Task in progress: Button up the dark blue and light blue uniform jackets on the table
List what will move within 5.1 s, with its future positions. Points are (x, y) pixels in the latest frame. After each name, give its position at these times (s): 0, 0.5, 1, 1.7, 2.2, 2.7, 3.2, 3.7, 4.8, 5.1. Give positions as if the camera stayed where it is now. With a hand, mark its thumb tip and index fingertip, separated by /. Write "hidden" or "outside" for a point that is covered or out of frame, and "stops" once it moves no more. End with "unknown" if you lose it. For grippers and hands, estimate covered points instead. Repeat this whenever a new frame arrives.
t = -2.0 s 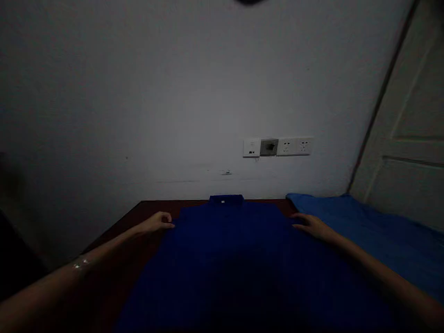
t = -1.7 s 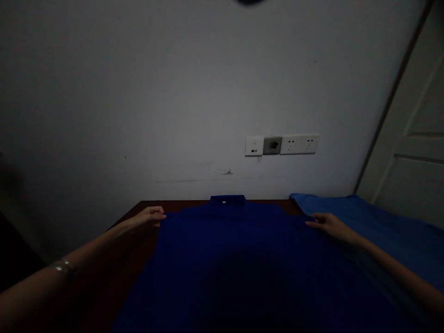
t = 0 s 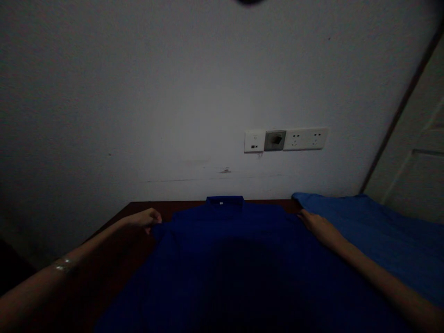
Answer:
dark blue uniform jacket: (233, 256) (233, 255) (233, 253) (233, 263) (233, 271) (234, 261) (233, 271) (233, 269) (234, 272) (233, 268)
left hand: (158, 224)/(159, 226) (152, 238)/(155, 241) (158, 228)/(154, 231) (130, 300)/(113, 310) (100, 297)/(85, 306) unknown
right hand: (299, 218)/(300, 220) (300, 226)/(300, 228) (313, 227)/(317, 231) (401, 318)/(386, 302) (427, 316)/(415, 304) outside (321, 237)/(327, 246) (312, 229)/(311, 227) (325, 244)/(329, 243) (318, 240)/(324, 241)

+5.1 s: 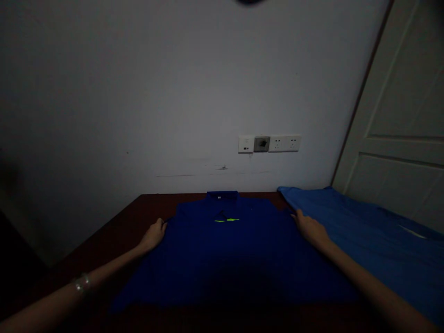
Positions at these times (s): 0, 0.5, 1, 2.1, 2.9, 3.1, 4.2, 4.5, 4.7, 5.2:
left hand: (166, 223)/(165, 226) (167, 228)/(163, 229) (173, 220)/(173, 218) (136, 282)/(108, 304) unknown

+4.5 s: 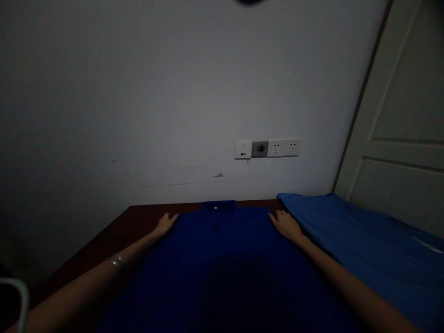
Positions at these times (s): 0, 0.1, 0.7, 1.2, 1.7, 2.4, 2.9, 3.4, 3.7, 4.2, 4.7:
dark blue uniform jacket: (225, 263) (225, 263) (225, 263) (225, 263) (225, 263) (227, 259) (226, 260) (225, 260) (226, 258) (226, 259) (230, 251)
left hand: (176, 213)/(170, 213) (177, 213)/(173, 214) (177, 215)/(173, 220) (171, 241)/(178, 214) (175, 244)/(180, 215) (173, 241)/(173, 222) (169, 232)/(177, 225) (169, 236)/(178, 229) (169, 234)/(180, 224) (169, 232)/(180, 221) (173, 211)/(180, 200)
right hand: (270, 214)/(276, 214) (269, 213)/(274, 214) (273, 212)/(278, 216) (284, 233)/(272, 207) (282, 236)/(269, 206) (278, 235)/(269, 203) (280, 234)/(274, 206) (278, 232)/(268, 218) (278, 228)/(266, 214) (278, 226)/(265, 212) (288, 215)/(275, 198)

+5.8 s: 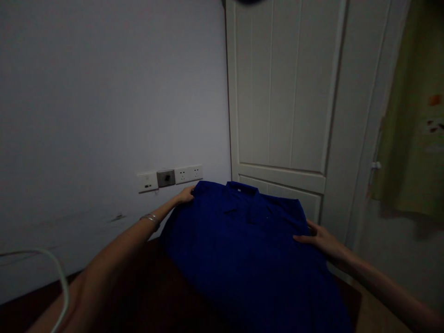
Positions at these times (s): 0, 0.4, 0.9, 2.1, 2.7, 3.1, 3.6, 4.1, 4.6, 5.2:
dark blue uniform jacket: (239, 252) (251, 256) (253, 254) (245, 255) (246, 254) (247, 255) (259, 257) stops
left hand: (196, 198)/(202, 191) (216, 202)/(220, 198) (226, 201)/(230, 198) (212, 205)/(211, 204) (218, 198)/(219, 198) (222, 209)/(220, 209) (232, 216)/(228, 209) (229, 237)/(225, 228) (229, 268)/(229, 252) (154, 296)/(153, 273)
right hand: (294, 236)/(288, 219) (306, 255)/(298, 236) (311, 262)/(307, 242) (307, 274)/(316, 283) (316, 263)/(323, 269) (318, 265)/(323, 273) (284, 261)/(281, 247) (266, 286)/(262, 264) (253, 331)/(242, 297) (159, 332)/(163, 294)

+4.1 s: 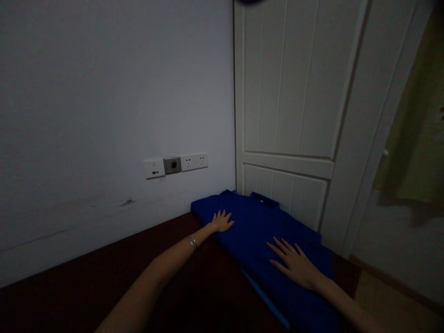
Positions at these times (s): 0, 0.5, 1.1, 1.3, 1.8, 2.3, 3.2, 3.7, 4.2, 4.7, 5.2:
left hand: (235, 220)/(231, 213) (236, 246)/(236, 233) (169, 268)/(166, 250) (116, 306)/(110, 285) outside/(62, 327) (125, 310)/(124, 294) (123, 315)/(123, 298) (122, 315)/(122, 299) (123, 314)/(123, 297) (136, 303)/(137, 292) (184, 245)/(184, 247)
right hand: (272, 261)/(268, 243) (262, 296)/(251, 269) (177, 297)/(177, 267) (143, 311)/(151, 279) (137, 331)/(149, 297) (150, 324)/(156, 298) (153, 321)/(157, 298) (153, 321)/(156, 299) (154, 320)/(156, 298) (155, 318)/(156, 296) (215, 245)/(214, 229)

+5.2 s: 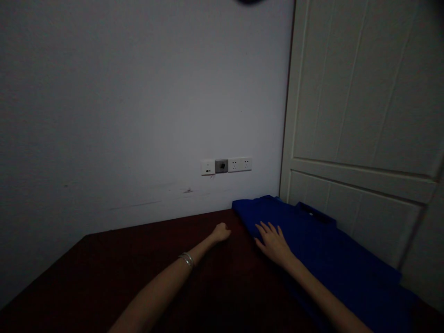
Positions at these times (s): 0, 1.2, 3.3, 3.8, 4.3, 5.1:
dark blue uniform jacket: (311, 250) (311, 250) (303, 227) (291, 181) (235, 176) (205, 185)
light blue uniform jacket: hidden hidden (304, 246) (286, 222) (226, 215) (206, 210)
left hand: (230, 233)/(229, 234) (245, 218)/(254, 216) (254, 212)/(256, 210) (232, 183)/(236, 179) (185, 186)/(187, 185) (166, 201)/(167, 198)
right hand: (258, 239)/(257, 226) (318, 292)/(294, 269) (340, 255)/(328, 246) (341, 195)/(330, 185) (256, 177)/(253, 177) (238, 189)/(231, 186)

